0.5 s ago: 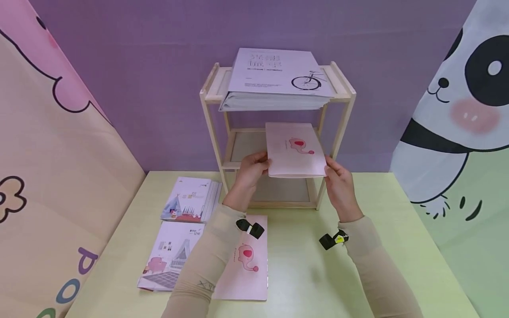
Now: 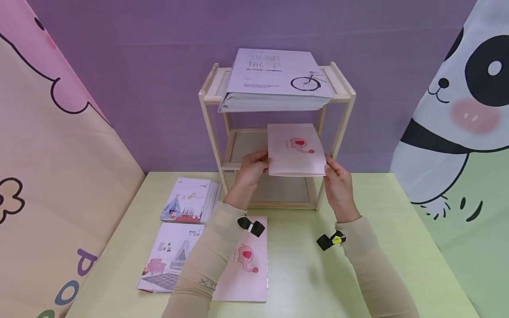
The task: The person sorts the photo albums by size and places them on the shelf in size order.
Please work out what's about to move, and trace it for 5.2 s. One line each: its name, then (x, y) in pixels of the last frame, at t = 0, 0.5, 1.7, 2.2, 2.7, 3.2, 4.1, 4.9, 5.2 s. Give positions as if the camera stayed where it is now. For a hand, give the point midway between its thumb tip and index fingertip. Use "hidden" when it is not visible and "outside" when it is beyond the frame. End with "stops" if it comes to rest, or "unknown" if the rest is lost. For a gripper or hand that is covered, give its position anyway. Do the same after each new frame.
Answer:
left hand: (264, 156) (264, 159) (264, 163) (264, 164) (264, 165) (262, 168) (242, 194) (227, 216) (223, 223)
right hand: (317, 160) (318, 163) (319, 169) (319, 173) (318, 183) (313, 196) (308, 213) (294, 228) (290, 232)

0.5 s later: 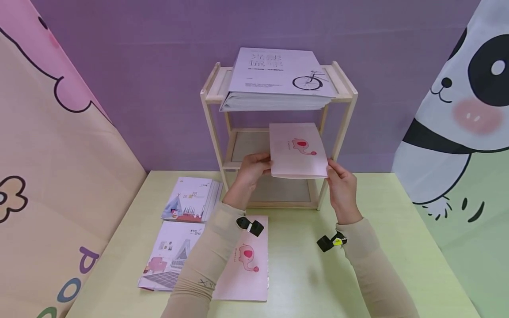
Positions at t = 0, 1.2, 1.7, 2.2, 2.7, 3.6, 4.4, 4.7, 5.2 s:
left hand: (265, 159) (266, 162) (266, 163) (265, 164) (263, 168) (243, 193) (229, 215) (224, 222) (219, 230)
right hand: (319, 162) (320, 169) (320, 173) (320, 183) (314, 196) (309, 212) (295, 227) (291, 231) (282, 238)

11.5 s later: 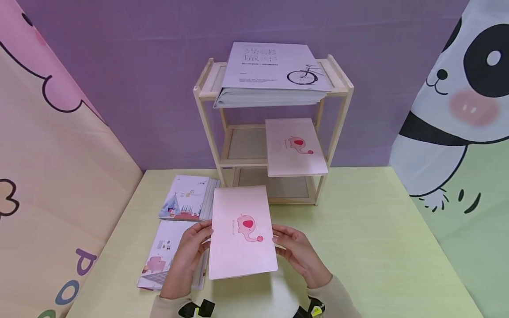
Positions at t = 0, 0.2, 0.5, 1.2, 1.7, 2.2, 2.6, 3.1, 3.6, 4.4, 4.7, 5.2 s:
pink elephant photo album: (242, 231) (240, 228) (236, 225) (232, 218) (235, 213) (237, 208) (238, 204) (246, 195) (253, 182) (257, 165) (257, 162) (257, 159)
left hand: (209, 223) (207, 221) (202, 218) (195, 211) (198, 206) (200, 201) (200, 198) (208, 191) (215, 178) (220, 165) (222, 162) (224, 160)
right hand: (264, 230) (263, 228) (260, 226) (258, 221) (262, 217) (266, 213) (267, 209) (275, 199) (279, 186) (281, 167) (281, 163) (279, 162)

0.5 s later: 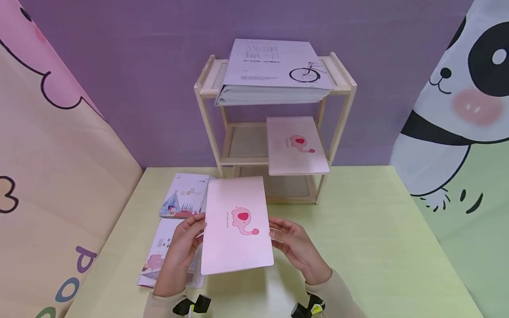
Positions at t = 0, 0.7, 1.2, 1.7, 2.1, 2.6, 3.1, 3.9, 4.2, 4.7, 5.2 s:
pink elephant photo album: (237, 223) (232, 217) (235, 211) (238, 207) (239, 203) (247, 194) (254, 181) (258, 163) (258, 160) (257, 158) (259, 150)
left hand: (202, 217) (195, 210) (198, 205) (200, 199) (201, 197) (209, 189) (216, 176) (220, 164) (222, 161) (225, 158) (225, 151)
right hand: (261, 225) (259, 220) (263, 216) (267, 212) (268, 208) (276, 198) (280, 185) (282, 166) (282, 162) (280, 161) (281, 154)

